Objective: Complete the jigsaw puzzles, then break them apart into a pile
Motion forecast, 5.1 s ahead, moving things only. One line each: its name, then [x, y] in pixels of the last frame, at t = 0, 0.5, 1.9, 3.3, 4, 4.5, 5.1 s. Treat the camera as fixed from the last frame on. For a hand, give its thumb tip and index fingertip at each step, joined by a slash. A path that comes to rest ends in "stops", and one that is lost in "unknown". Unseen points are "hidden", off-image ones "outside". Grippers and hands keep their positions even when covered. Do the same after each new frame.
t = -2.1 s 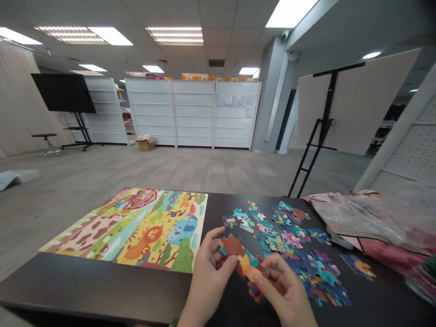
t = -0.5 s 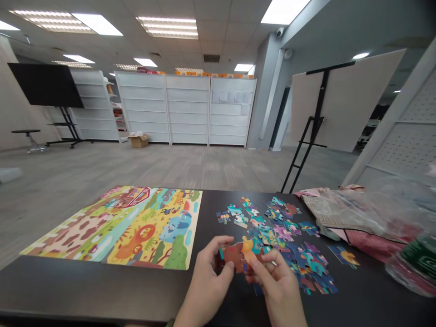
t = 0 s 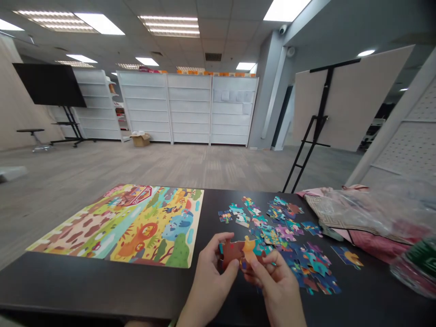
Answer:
brown puzzle piece with teal corner: [232, 253] [233, 254] [225, 265] [226, 276] [226, 263] [226, 255] [226, 255]
orange puzzle piece: [251, 250] [252, 253] [251, 246] [251, 246] [254, 246] [246, 241] [244, 238]
blue puzzle piece with red tab: hidden hidden [265, 281] [246, 286] [286, 265] hidden hidden
left hand: [237, 261]/[233, 238] [238, 259]/[229, 236] [223, 273]/[234, 253] [228, 287]/[236, 271] [254, 259]/[255, 241] [233, 236]/[247, 236] [238, 232]/[246, 222]
right hand: [251, 259]/[263, 266] [251, 260]/[256, 260] [270, 289]/[255, 264] [249, 297]/[238, 282] [289, 270]/[281, 264] [283, 245]/[283, 242] [272, 257]/[269, 248]

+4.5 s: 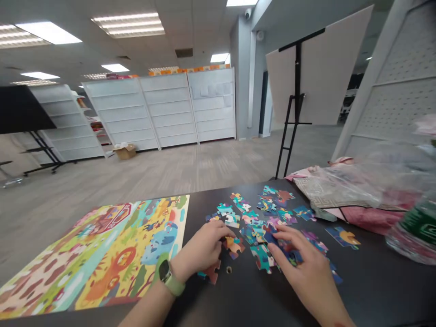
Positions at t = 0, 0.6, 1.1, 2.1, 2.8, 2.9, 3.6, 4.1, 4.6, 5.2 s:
orange puzzle piece: [234, 245] [232, 242] [232, 243] [242, 263] [243, 263] [242, 263] [242, 264] [242, 263] [241, 255] [237, 267]
teal puzzle piece: [262, 258] [262, 258] [262, 258] [263, 262] [263, 262] [257, 263] [254, 260] [253, 260] [257, 255] [250, 263]
left hand: [219, 242]/[235, 239] [224, 236]/[232, 223] [226, 245]/[232, 235] [245, 279]/[247, 261] [242, 273]/[246, 261] [242, 273]/[247, 260] [241, 273]/[247, 261] [241, 273]/[247, 260] [211, 232]/[220, 227] [212, 229]/[211, 226]
right hand: [272, 243]/[273, 238] [262, 260]/[258, 249] [273, 265]/[262, 252] [272, 277]/[258, 249] [273, 279]/[256, 248] [270, 277]/[253, 249] [264, 270]/[252, 271] [263, 270]/[250, 267] [268, 261]/[258, 247] [260, 279]/[247, 273]

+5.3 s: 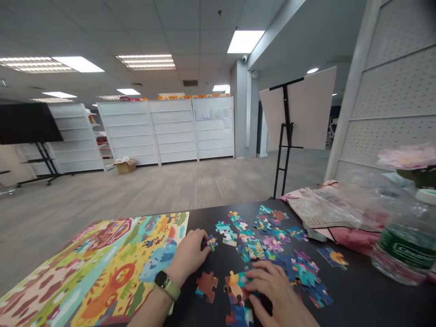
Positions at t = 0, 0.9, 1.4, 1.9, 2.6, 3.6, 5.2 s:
orange puzzle piece: [234, 284] [221, 283] stops
blue puzzle piece with red tab: [240, 315] [240, 315] [240, 315] [240, 315] [240, 315] [240, 315] outside
teal puzzle piece: [246, 282] [242, 280] [235, 280] stops
blue multicolored puzzle piece: [211, 242] [230, 251] [230, 254] [231, 258] stops
teal puzzle piece with yellow leaves: hidden hidden hidden hidden hidden [247, 242] outside
left hand: [208, 248]/[209, 243] [232, 256]/[233, 243] [230, 254]/[234, 242] [229, 258]/[235, 247] [218, 244]/[225, 245] [255, 258]/[252, 233] outside
right hand: [255, 296]/[244, 293] [273, 278]/[255, 272] [257, 290]/[239, 284] [246, 296]/[238, 286] [255, 280]/[245, 266] [293, 253]/[287, 246] [283, 271]/[279, 275]

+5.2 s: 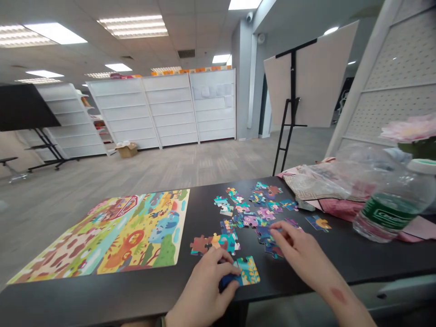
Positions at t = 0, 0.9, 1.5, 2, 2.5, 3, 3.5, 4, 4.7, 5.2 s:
blue puzzle piece with red tab: [228, 280] [228, 274] [229, 271] [231, 265] stops
teal puzzle piece: [230, 243] [230, 243] [230, 243] [230, 243] [230, 243] [230, 243] [230, 243] [230, 243] [230, 243] [217, 236]
teal puzzle piece with yellow leaves: [247, 271] [247, 270] [244, 264] [213, 216] [206, 212] [204, 207] stops
blue and rust puzzle piece: hidden hidden hidden [269, 245] [258, 248] [225, 226] [214, 223] [210, 218] [222, 215] [211, 224]
left hand: [234, 284]/[244, 274] [230, 273]/[242, 257] [242, 274]/[246, 250] [214, 219]/[215, 212] [210, 226]/[211, 220] [219, 231]/[222, 221] [206, 222]/[212, 218] [206, 223]/[211, 213] [224, 209]/[232, 208] [211, 220]/[216, 219]
right hand: [271, 232]/[268, 236] [273, 242]/[269, 226] [319, 216]/[318, 214] [276, 255]/[267, 254] [266, 257]/[254, 244] [230, 224]/[228, 221] [233, 229]/[224, 218] [233, 216]/[224, 209] [245, 220]/[238, 218] [223, 241]/[216, 244]

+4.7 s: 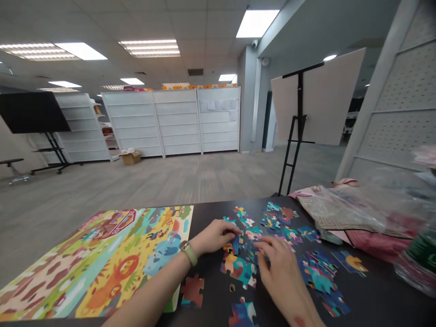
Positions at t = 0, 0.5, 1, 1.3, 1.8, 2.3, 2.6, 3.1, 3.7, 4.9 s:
brown puzzle piece with teal corner: [193, 291] [193, 291] [193, 291] [193, 291] [193, 291] [193, 291] [193, 291] [193, 291] [198, 289] [209, 258]
teal puzzle piece: [245, 272] [229, 276] [236, 279] stops
blue and rust puzzle piece: [232, 245] [220, 257] [219, 259] [219, 262] [219, 261] [217, 258] [220, 259] [225, 256] stops
left hand: [233, 237]/[243, 236] [219, 250]/[224, 248] [220, 248]/[224, 252] [218, 254]/[222, 257] [217, 259]/[222, 257] [213, 261]/[221, 252] [212, 269]/[220, 265] [199, 242]/[212, 232] [193, 303]/[198, 274] [213, 255]/[218, 252]
right hand: [260, 254]/[251, 249] [233, 281]/[225, 284] [272, 252]/[262, 250] [265, 253]/[261, 244] [264, 259]/[260, 249] [262, 261]/[257, 251] [264, 258]/[258, 252] [250, 281]/[246, 284] [249, 278]/[247, 282] [248, 282]/[243, 284]

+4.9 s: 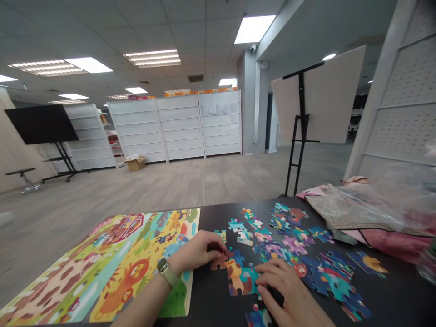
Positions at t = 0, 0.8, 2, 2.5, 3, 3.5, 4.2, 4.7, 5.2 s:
blue puzzle piece with red tab: [258, 318] [258, 318] [258, 318] [258, 318] hidden hidden outside [272, 310] [283, 288]
brown puzzle piece with blue edge: [298, 214] [298, 214] [297, 213] [223, 288] [218, 290] [213, 291] [217, 296] hidden hidden
left hand: [222, 257]/[227, 254] [226, 263]/[226, 268] [206, 238]/[215, 236] [212, 249]/[219, 246] [213, 259]/[219, 260] [217, 273]/[219, 261] [225, 296]/[222, 261] [221, 298]/[227, 267] [225, 288]/[228, 265]
right hand: [261, 285]/[256, 287] [265, 294]/[255, 295] [287, 200]/[291, 202] [216, 278]/[221, 279] [216, 307]/[209, 293] [220, 320]/[204, 296] outside/[261, 326] unknown

